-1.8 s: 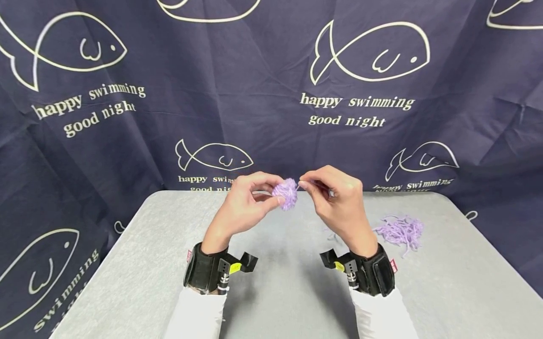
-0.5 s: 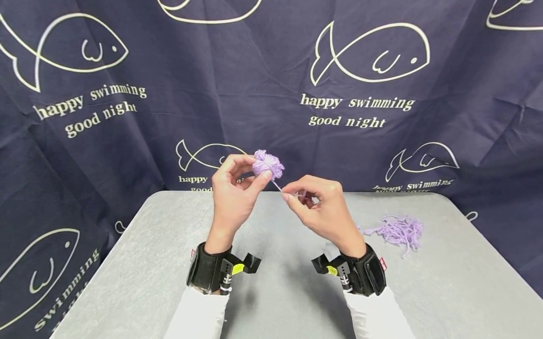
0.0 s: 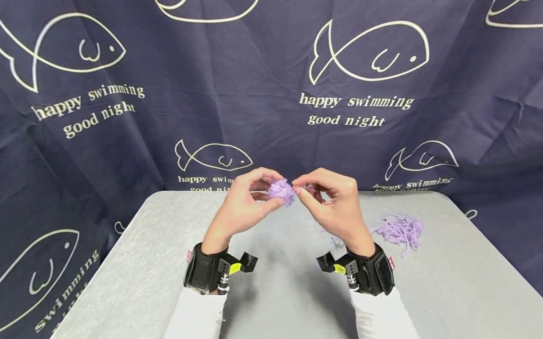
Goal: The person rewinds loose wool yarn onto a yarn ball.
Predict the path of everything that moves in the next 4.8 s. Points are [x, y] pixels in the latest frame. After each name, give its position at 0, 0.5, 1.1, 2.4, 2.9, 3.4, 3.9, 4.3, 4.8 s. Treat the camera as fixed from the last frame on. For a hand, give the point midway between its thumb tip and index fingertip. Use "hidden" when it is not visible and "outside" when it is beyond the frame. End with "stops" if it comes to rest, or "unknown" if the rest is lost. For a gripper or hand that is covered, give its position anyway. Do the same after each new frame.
lavender yarn ball: [282, 192] [287, 204] [264, 163] [282, 176] [273, 178] [287, 210] [285, 193] [268, 165] [278, 196]
left hand: [280, 191] [279, 206] [262, 165] [272, 180] [268, 181] [284, 212] [278, 197] [263, 171] [276, 201]
right hand: [293, 187] [297, 182] [278, 196] [287, 191] [285, 195] [298, 184] [292, 187] [283, 194] [298, 183]

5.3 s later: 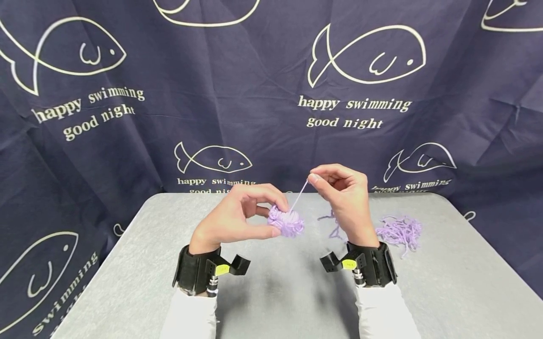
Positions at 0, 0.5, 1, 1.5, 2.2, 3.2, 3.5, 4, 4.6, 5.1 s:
lavender yarn ball: [286, 221] [263, 165] [264, 166] [291, 207] [275, 167] [293, 205] [281, 180] [263, 173] [264, 206] [275, 200]
left hand: [281, 223] [253, 169] [261, 168] [287, 209] [270, 171] [287, 208] [272, 182] [259, 176] [264, 207] [269, 200]
right hand: [309, 176] [294, 186] [288, 197] [308, 177] [283, 195] [296, 182] [283, 194] [280, 194] [298, 180] [288, 188]

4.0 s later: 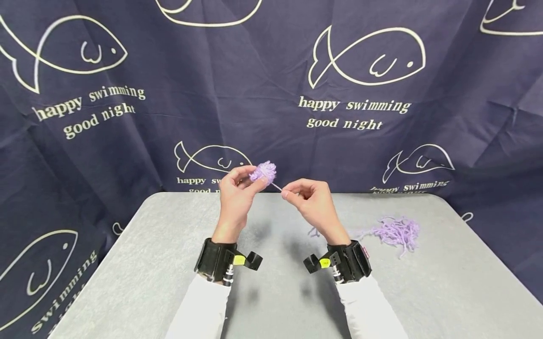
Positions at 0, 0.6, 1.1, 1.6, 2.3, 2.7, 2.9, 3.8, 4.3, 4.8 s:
lavender yarn ball: [264, 173] [264, 205] [276, 200] [265, 176] [274, 212] [285, 219] [285, 208] [272, 181] [279, 207] [280, 189]
left hand: [259, 176] [264, 207] [269, 200] [260, 176] [272, 213] [281, 220] [279, 209] [268, 182] [277, 209] [270, 189]
right hand: [280, 194] [298, 180] [288, 188] [278, 198] [292, 183] [296, 181] [292, 185] [282, 193] [296, 183] [287, 191]

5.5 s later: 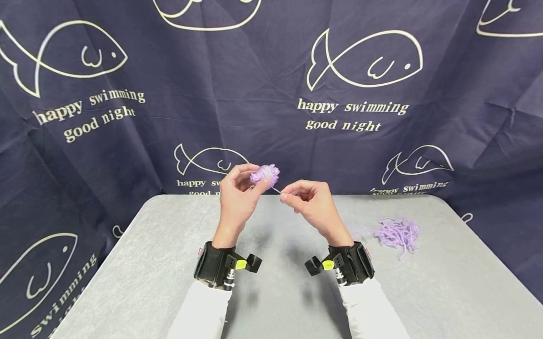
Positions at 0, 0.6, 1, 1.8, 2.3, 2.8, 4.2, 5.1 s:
lavender yarn ball: [266, 176] [283, 209] [288, 203] [266, 179] [278, 206] [284, 196] [287, 212] [268, 174]
left hand: [262, 176] [283, 211] [282, 204] [264, 179] [277, 210] [280, 197] [284, 212] [264, 174]
right hand: [279, 197] [297, 181] [294, 184] [279, 200] [294, 184] [290, 189] [299, 179] [277, 200]

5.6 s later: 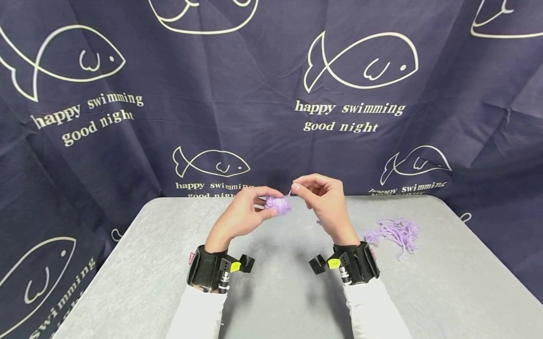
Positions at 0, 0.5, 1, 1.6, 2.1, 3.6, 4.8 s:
lavender yarn ball: [277, 204] [283, 197] [270, 176] [272, 195] [283, 217] [270, 184] [285, 193]
left hand: [277, 206] [278, 199] [263, 176] [270, 194] [280, 218] [269, 184] [280, 196]
right hand: [291, 186] [290, 188] [278, 199] [284, 195] [291, 186] [282, 198] [290, 193]

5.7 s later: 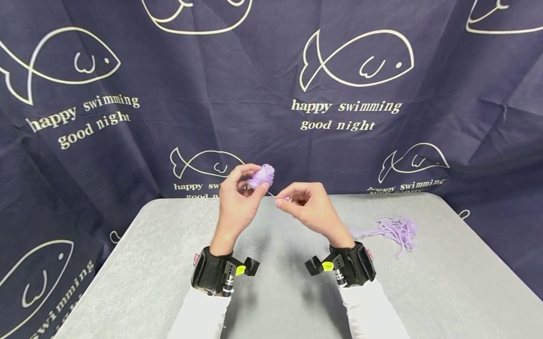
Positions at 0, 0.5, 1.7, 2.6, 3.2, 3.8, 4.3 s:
lavender yarn ball: [262, 177] [279, 207] [265, 175] [278, 213] [280, 198] [261, 171] [272, 197]
left hand: [261, 178] [279, 210] [260, 178] [278, 216] [275, 202] [257, 172] [272, 199]
right hand: [274, 202] [292, 186] [277, 199] [294, 184] [288, 189] [275, 201] [289, 190]

